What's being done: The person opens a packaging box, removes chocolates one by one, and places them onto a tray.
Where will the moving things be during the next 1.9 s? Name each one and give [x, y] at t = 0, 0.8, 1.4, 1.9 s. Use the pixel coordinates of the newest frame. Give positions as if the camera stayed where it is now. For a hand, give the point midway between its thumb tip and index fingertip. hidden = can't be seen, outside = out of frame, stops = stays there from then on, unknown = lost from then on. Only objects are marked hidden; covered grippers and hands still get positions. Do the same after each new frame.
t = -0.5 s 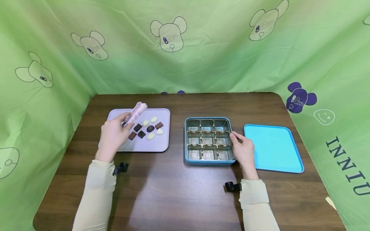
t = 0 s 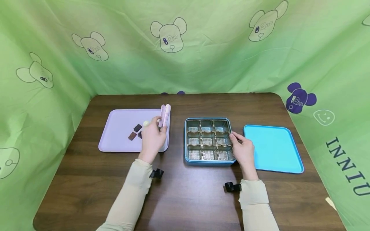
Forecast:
pink tongs: [165, 117] [176, 132] [178, 135] [178, 138]
left hand: [173, 121] [187, 136] [187, 138] [180, 128]

